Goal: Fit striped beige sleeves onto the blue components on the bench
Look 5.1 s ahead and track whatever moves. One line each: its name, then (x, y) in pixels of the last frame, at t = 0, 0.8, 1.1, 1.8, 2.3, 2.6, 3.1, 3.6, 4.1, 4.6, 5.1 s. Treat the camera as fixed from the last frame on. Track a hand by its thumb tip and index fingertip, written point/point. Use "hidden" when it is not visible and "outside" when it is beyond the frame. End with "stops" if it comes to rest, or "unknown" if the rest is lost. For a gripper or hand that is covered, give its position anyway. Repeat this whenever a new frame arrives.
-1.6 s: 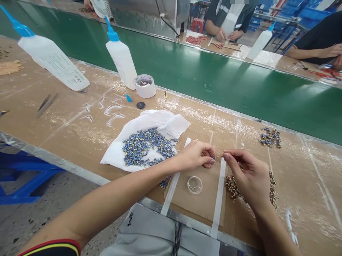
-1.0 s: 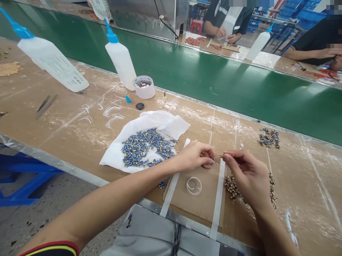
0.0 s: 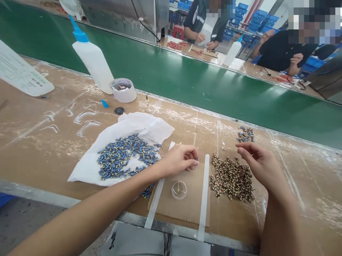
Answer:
striped beige sleeve: hidden hidden (220, 155) (206, 155) (203, 156) (200, 156) (198, 161) (198, 161) (200, 156) (199, 157) (198, 162)
left hand: (200, 164)/(198, 163) (199, 163)/(198, 162) (198, 161)/(196, 160) (200, 158)/(201, 159) (200, 158)/(198, 161) (198, 159)/(195, 162) (190, 161)/(190, 163) (190, 162)/(192, 165) (194, 161)/(197, 163) (193, 161)/(191, 165) (188, 165)/(191, 168)
right hand: (236, 151)/(233, 148) (223, 155)/(220, 159) (224, 157)/(220, 158) (208, 157)/(207, 156) (204, 159)/(204, 159) (202, 159)/(202, 162) (197, 162)/(200, 167) (198, 163)/(201, 168) (201, 159)/(202, 160) (199, 160)/(199, 162) (198, 163)/(199, 169)

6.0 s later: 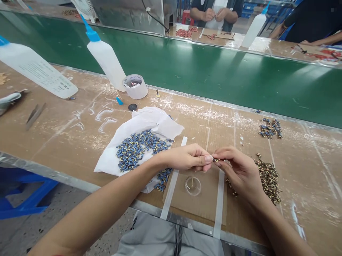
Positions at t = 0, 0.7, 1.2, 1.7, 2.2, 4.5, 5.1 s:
small blue component: (213, 159) (212, 152) (210, 158) (265, 128) hidden hidden hidden
striped beige sleeve: (215, 160) (214, 152) (212, 158) (268, 128) hidden hidden hidden
left hand: (217, 161)/(206, 174) (209, 155)/(206, 161) (201, 159)/(205, 164) (168, 139)/(169, 140) (166, 127)/(162, 132) (198, 148)/(203, 147) (203, 157)/(198, 154)
right hand: (217, 162)/(213, 159) (215, 156)/(213, 157) (211, 159)/(214, 165) (263, 132)/(262, 133) (284, 127)/(275, 127) unknown

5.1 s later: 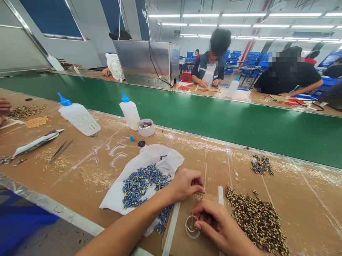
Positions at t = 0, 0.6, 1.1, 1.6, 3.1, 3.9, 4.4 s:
thin wooden toothpick: (192, 223) (196, 225) (195, 230) hidden (216, 189) (217, 191) (209, 218)
small blue component: hidden hidden (206, 189) (211, 193) (211, 193) (212, 195) (211, 198)
left hand: (206, 192)/(201, 189) (210, 194)/(203, 190) (210, 190)/(204, 185) (210, 193)/(208, 191) (217, 203)/(210, 198) (217, 204)/(211, 199) (214, 201)/(210, 196)
right hand: (196, 222)/(194, 218) (196, 222)/(194, 224) (200, 228)/(196, 234) (199, 221)/(192, 225) (224, 189)/(222, 187) (222, 192)/(220, 189) (218, 212)/(214, 212)

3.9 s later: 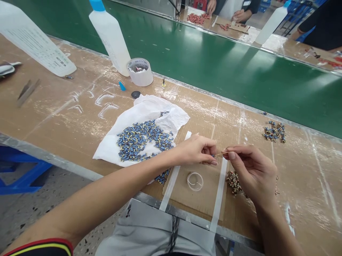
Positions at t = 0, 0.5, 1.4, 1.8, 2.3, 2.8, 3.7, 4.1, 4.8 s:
thin wooden toothpick: (221, 154) (212, 178) (192, 177) stops
small blue component: (215, 156) (214, 159) (206, 140) (211, 143) (217, 145) (216, 147) (210, 154) (214, 150) (213, 149)
striped beige sleeve: hidden hidden hidden (239, 146) (222, 144) (221, 145) (213, 153) (218, 149) (217, 149)
left hand: (219, 165)/(213, 160) (216, 163)/(212, 157) (208, 140)/(204, 138) (211, 144)/(208, 144) (216, 147)/(216, 150) (215, 148)/(214, 151) (205, 152)/(207, 156) (212, 150)/(211, 153) (211, 150)/(207, 153)
right hand: (229, 155)/(228, 152) (223, 174)/(221, 175) (243, 146)/(237, 144) (239, 146)/(238, 148) (224, 147)/(222, 146) (223, 149)/(223, 150) (214, 156)/(216, 162) (217, 153)/(218, 156) (218, 151)/(217, 151)

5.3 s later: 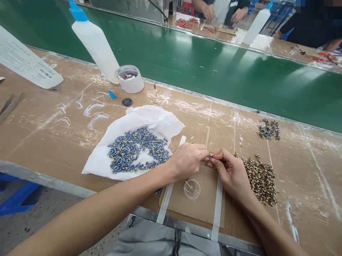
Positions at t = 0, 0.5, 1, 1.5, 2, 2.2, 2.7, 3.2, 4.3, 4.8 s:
thin wooden toothpick: (189, 185) (189, 185) (189, 185) (189, 185) (189, 185) (189, 185) (189, 185) (189, 185) (194, 191) (194, 191)
small blue component: (209, 157) (211, 156) (214, 159) (258, 135) (279, 135) hidden hidden hidden hidden hidden
striped beige sleeve: (211, 156) (213, 156) (217, 158) (261, 134) (282, 134) hidden hidden hidden hidden hidden
small blue component: hidden hidden hidden hidden hidden (148, 139) hidden hidden (205, 156) (204, 159)
left hand: (201, 158)/(203, 163) (206, 157)/(205, 163) (213, 164)/(208, 171) (181, 150)/(172, 159) (141, 144)/(140, 147) (148, 139)/(144, 142) (197, 152)/(198, 152) (199, 155)/(204, 155) (206, 160)/(208, 158) (205, 162)/(204, 160)
right hand: (211, 159)/(211, 164) (214, 159)/(212, 156) (219, 160)/(215, 159) (261, 136)/(258, 136) (287, 135)/(282, 132) (284, 135)/(278, 132) (254, 154)/(249, 149) (190, 187)/(186, 182) (200, 188)/(197, 194) (201, 187)/(197, 193)

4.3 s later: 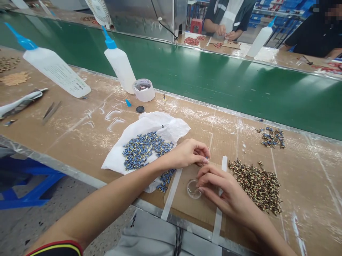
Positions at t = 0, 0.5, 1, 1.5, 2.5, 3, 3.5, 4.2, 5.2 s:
thin wooden toothpick: (197, 189) (197, 190) (218, 164) (215, 159) (214, 161) (193, 188) stops
striped beige sleeve: hidden hidden hidden hidden hidden hidden hidden (259, 149) (215, 153)
left hand: (209, 163)/(210, 161) (207, 164)/(207, 163) (210, 169)/(206, 164) (210, 169)/(206, 164) (209, 169)/(206, 165) (207, 161)/(205, 159) (207, 160)/(206, 159) (210, 161)/(208, 159) (210, 155)/(210, 159)
right hand: (202, 187)/(199, 192) (203, 186)/(199, 191) (228, 165)/(227, 163) (223, 160)/(222, 157) (221, 163)/(220, 160) (198, 190)/(192, 192) (269, 161)/(268, 160) (260, 150)/(256, 146) (216, 157)/(216, 158)

